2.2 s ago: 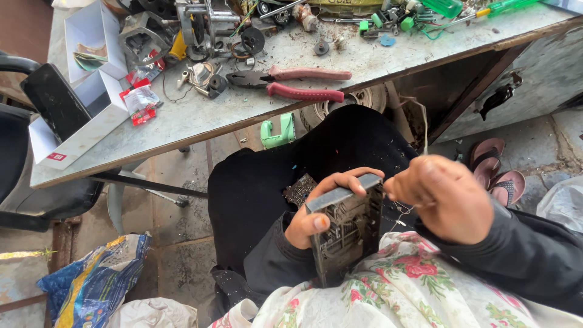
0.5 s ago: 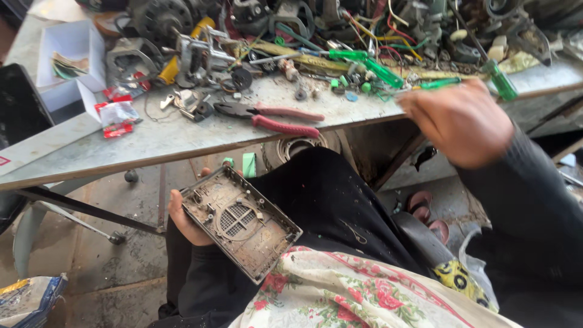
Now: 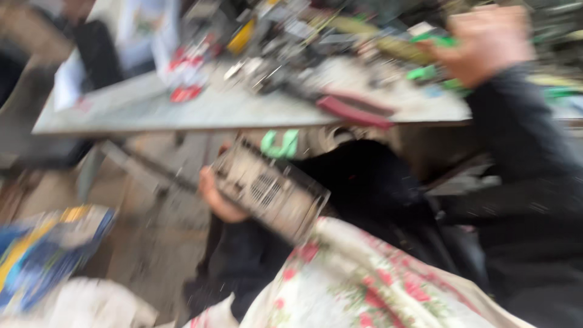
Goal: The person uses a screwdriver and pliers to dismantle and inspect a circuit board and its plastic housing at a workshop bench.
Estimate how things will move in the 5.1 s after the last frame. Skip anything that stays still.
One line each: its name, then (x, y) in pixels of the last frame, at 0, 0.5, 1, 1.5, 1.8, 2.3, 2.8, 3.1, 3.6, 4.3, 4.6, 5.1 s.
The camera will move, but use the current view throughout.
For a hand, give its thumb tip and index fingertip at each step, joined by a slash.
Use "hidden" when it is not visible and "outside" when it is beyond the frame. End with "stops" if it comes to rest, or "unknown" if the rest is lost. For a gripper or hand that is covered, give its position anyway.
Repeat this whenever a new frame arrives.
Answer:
dusty plastic radio housing: (270, 191) (269, 204) (299, 236) (301, 238) (306, 238) (307, 236) (318, 247) (321, 255) (322, 257) (336, 259) (337, 255) (341, 254)
small pale strip: hidden hidden hidden (329, 225) (355, 193) (351, 203) hidden hidden hidden hidden hidden hidden
dirty looped cord: hidden hidden hidden hidden hidden hidden hidden hidden hidden (357, 217) (402, 179) (453, 186)
left hand: (203, 172)/(227, 148) (198, 209)/(226, 166) (238, 260)/(255, 197) (243, 261)/(262, 199) (237, 255)/(263, 198) (240, 245)/(268, 193) (249, 254)/(285, 202) (275, 258)/(305, 204) (284, 255)/(315, 202) (303, 263)/(331, 207) (294, 256)/(320, 192) (293, 252)/(316, 189)
right hand: (430, 48)/(465, 40) (410, 183)/(411, 168) (323, 232)/(324, 215) (344, 231)/(346, 224) (369, 210)/(368, 208) (369, 212)/(360, 209) (419, 184)/(414, 168) (334, 251)/(323, 226) (327, 253)/(323, 238) (387, 216)/(388, 215) (441, 171)/(446, 174) (485, 156)/(477, 155)

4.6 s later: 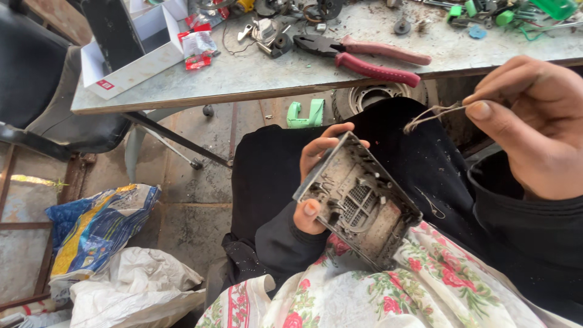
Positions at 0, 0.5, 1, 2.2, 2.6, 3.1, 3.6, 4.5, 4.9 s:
dusty plastic radio housing: (359, 201) (363, 200) (361, 204) (326, 208) (329, 208) (321, 205) (310, 209) (308, 200) (340, 200)
dirty looped cord: (432, 115) (496, 114) (458, 148) hidden hidden hidden hidden hidden hidden
left hand: (312, 204)/(338, 139) (311, 200)/(333, 136) (308, 199)/(330, 138) (277, 282)/(243, 201) (274, 280)/(244, 199) (244, 274)/(226, 191) (230, 272)/(213, 188) (245, 231)/(225, 185) (286, 227)/(285, 156)
right hand: (481, 98)/(487, 101) (540, 69)/(529, 70) (482, 98)/(473, 103) (373, 189)/(349, 166) (367, 192)/(360, 175) (407, 156)/(399, 139) (406, 164)/(393, 147) (400, 178)/(388, 151) (370, 204)/(355, 179)

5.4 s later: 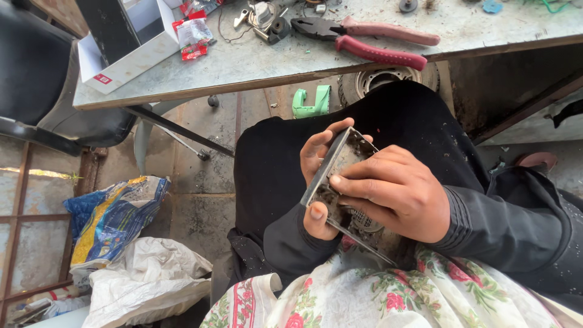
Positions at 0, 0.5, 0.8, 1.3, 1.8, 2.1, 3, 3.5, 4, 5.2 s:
dusty plastic radio housing: (355, 202) (361, 207) (365, 205) (365, 204) (380, 205) (383, 204) (379, 180) (362, 188) (338, 176) (341, 123)
left hand: (313, 200)/(326, 133) (338, 183)/(327, 137) (328, 201)/(328, 136) (338, 220)/(330, 134) (346, 215)/(339, 129) (349, 216)/(341, 128) (307, 178)/(309, 114) (310, 187)/(311, 116) (270, 174)/(282, 115) (271, 129)/(296, 115)
right hand: (348, 207)/(335, 180) (351, 202)/(341, 170) (352, 205)/(340, 179) (357, 208)/(358, 193) (364, 190)/(370, 177) (369, 195)/(374, 183) (427, 156)/(422, 143) (363, 181)/(348, 162) (430, 113)/(429, 96) (406, 112)/(398, 132)

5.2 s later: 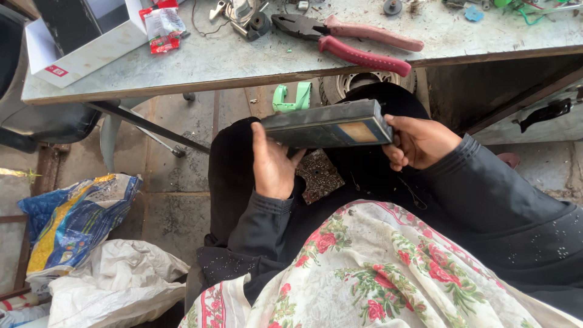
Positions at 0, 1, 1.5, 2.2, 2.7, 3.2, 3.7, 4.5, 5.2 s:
dusty plastic radio housing: (326, 127) (354, 99) (368, 85) stops
brown circuit board: (319, 175) (324, 169) (290, 136) (283, 123) (381, 137) (373, 91) (346, 82) (240, 91) (221, 81)
left hand: (253, 129)/(280, 115) (335, 193)/(319, 135) (304, 145)/(276, 103) (259, 118)/(282, 97) (324, 125)/(396, 93) (332, 118)/(350, 37) (326, 125)/(288, 58) (177, 84)/(238, 52) (175, 72)/(219, 42)
right hand: (390, 119)/(382, 138) (420, 105)/(400, 96) (431, 162)/(424, 137) (421, 193)/(417, 182) (443, 205)/(437, 183) (376, 204)/(398, 156) (373, 145)/(386, 103) (331, 120)/(315, 80) outside

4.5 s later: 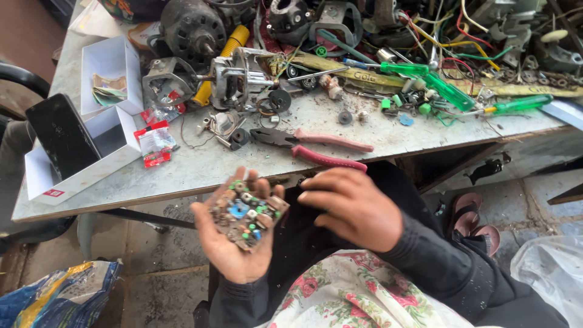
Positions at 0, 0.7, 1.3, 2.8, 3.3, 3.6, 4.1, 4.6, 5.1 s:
brown circuit board: (247, 212) (231, 204) (235, 203) (244, 217) (232, 250) (234, 256) (240, 261) (234, 262) (234, 270)
green screwdriver with yellow collar: (506, 108) (517, 107) (528, 106) (440, 163) (320, 244) (317, 249) (319, 253) (324, 255) (312, 257)
left hand: (190, 207)/(238, 170) (186, 193)/(220, 159) (203, 192)/(228, 162) (213, 222)/(232, 163) (200, 297)/(184, 210) (199, 302)/(183, 219) (206, 304)/(190, 220) (167, 312)/(193, 221) outside/(181, 245)
right hand: (320, 221)/(305, 195) (475, 71)/(470, 67) (457, 103)/(467, 75) (376, 215)/(361, 183) (336, 265)/(304, 229) (335, 272)/(299, 242) (337, 275)/(301, 250) (346, 275)/(311, 249) (329, 279)/(300, 246)

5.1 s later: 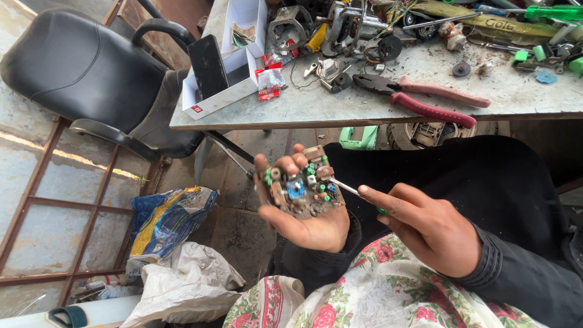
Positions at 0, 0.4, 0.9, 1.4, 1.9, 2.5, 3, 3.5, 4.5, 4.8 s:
brown circuit board: (300, 185) (306, 190) (308, 166) (308, 102) (315, 77) (324, 80) (325, 83) (326, 80) (323, 83) (320, 94)
green screwdriver with yellow collar: (375, 202) (374, 199) (382, 184) (470, 83) (404, 110) (381, 116) (379, 112) (375, 109) (405, 122) (413, 125)
left hand: (258, 217)/(263, 158) (278, 220)/(269, 166) (268, 165)/(283, 130) (285, 88)/(285, 61) (318, 74)/(325, 50) (320, 65)/(343, 54) (332, 70)/(351, 65) (331, 66)/(349, 62) (292, 60)/(311, 47) (302, 60)/(315, 49)
right hand: (389, 223)/(363, 184) (383, 222)/(361, 181) (395, 205)/(373, 168) (466, 96)/(464, 65) (411, 124)/(398, 98) (391, 129)/(371, 108) (388, 124)/(365, 104) (382, 120)/(362, 101) (410, 139)/(397, 108) (420, 142)/(409, 115)

